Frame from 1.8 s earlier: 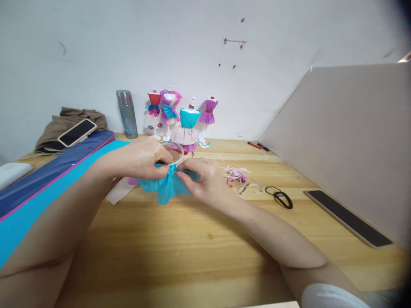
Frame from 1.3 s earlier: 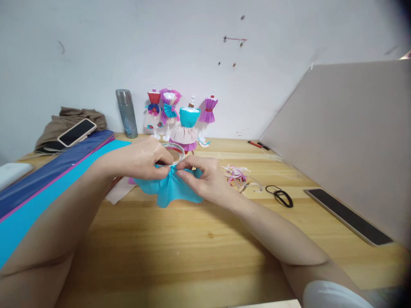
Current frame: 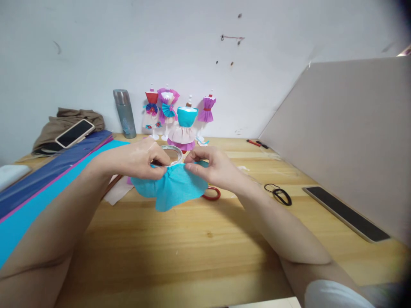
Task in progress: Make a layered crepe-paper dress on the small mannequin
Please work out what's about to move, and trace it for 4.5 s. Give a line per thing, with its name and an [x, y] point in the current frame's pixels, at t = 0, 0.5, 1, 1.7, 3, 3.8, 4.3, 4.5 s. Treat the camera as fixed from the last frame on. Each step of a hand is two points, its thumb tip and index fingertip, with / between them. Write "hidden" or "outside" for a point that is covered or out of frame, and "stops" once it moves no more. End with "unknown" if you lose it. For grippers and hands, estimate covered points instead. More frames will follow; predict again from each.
left hand: [163, 170]/[151, 174] [162, 171]/[151, 174] [162, 171]/[151, 174] [162, 170]/[149, 170] [166, 173]/[150, 177] [164, 176]/[148, 177] [167, 176]/[149, 178] [168, 177]/[151, 181]
right hand: [187, 165]/[188, 169] [187, 172]/[190, 173] [185, 170]/[188, 173] [183, 170]/[187, 172] [178, 167]/[185, 164] [183, 170]/[193, 174] [184, 174]/[187, 174] [187, 171]/[188, 173]

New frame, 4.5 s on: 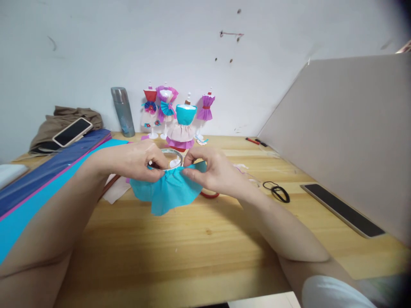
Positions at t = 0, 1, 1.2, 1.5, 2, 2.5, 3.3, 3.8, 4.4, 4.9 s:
left hand: [166, 175]/[149, 179] [166, 174]/[149, 179] [167, 173]/[149, 178] [164, 177]/[146, 177] [162, 176]/[150, 183] [163, 174]/[149, 180] [163, 175]/[149, 181] [165, 177]/[147, 179] [163, 178]/[166, 184] [184, 172]/[171, 179]
right hand: [186, 170]/[187, 171] [183, 168]/[185, 170] [183, 168]/[186, 168] [178, 170]/[191, 168] [183, 171]/[188, 170] [184, 172]/[189, 172] [183, 167]/[188, 166] [183, 168]/[183, 160] [185, 171]/[185, 173] [187, 170]/[186, 171]

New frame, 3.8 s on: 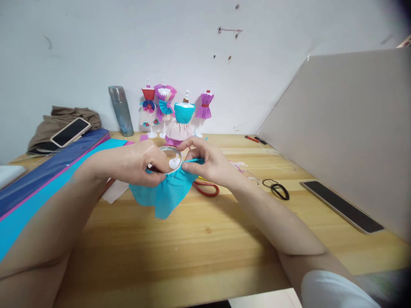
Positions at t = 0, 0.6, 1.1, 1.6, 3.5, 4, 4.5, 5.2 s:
turquoise crepe-paper skirt on white ring: [168, 187] [169, 190] [172, 189] [174, 184] [171, 183] [167, 181] [168, 177] [168, 178]
left hand: [165, 177]/[146, 179] [163, 177]/[165, 184] [184, 172]/[171, 178] [184, 163]/[173, 174] unknown
right hand: [182, 167]/[182, 160] [185, 170]/[185, 172] [186, 169]/[186, 170] [187, 165]/[187, 167] [188, 147]/[190, 168] [181, 162]/[184, 168] [185, 157]/[182, 162] [183, 160]/[185, 161]

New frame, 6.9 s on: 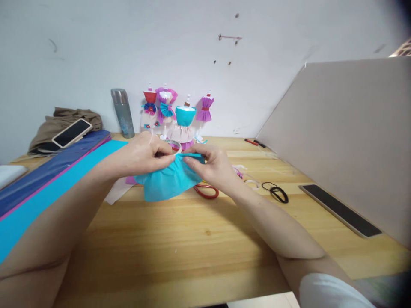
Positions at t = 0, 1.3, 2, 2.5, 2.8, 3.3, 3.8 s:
left hand: [171, 157]/[156, 164] [172, 159]/[156, 167] [175, 164]/[159, 172] [172, 162]/[158, 170] stops
right hand: [184, 158]/[181, 161] [182, 159]/[186, 160] [180, 163]/[188, 163] [177, 161]/[189, 164] [180, 160]/[189, 162] [184, 159]/[183, 161] [183, 160]/[187, 161]

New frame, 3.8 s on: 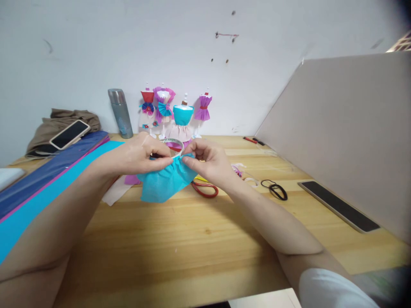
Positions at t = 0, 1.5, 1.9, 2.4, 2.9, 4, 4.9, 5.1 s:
turquoise crepe-paper skirt on white ring: [167, 176] [169, 177] [169, 177] [169, 177] [169, 179] [162, 158] [163, 151] [161, 152]
left hand: [170, 159]/[155, 167] [168, 160]/[163, 168] [169, 161]/[164, 169] [169, 161]/[163, 169] [171, 165]/[161, 173] [153, 140]/[148, 150] [153, 135]/[144, 146] [153, 133]/[138, 146]
right hand: [182, 160]/[186, 160] [183, 158]/[186, 162] [181, 157]/[186, 160] [181, 156]/[188, 160] [179, 162]/[192, 157] [193, 145]/[180, 161] [174, 161]/[176, 168] [170, 164]/[176, 171]

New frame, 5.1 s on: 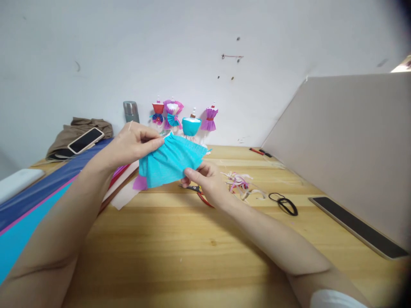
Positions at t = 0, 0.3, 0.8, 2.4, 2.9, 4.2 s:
turquoise crepe-paper skirt on white ring: [172, 160] [176, 162] [175, 162] [165, 186] [171, 200] [172, 203]
left hand: [166, 142]/[152, 153] [171, 145]/[161, 156] unknown
right hand: [180, 171]/[184, 178] [174, 180]/[177, 174] [170, 184]/[177, 190] unknown

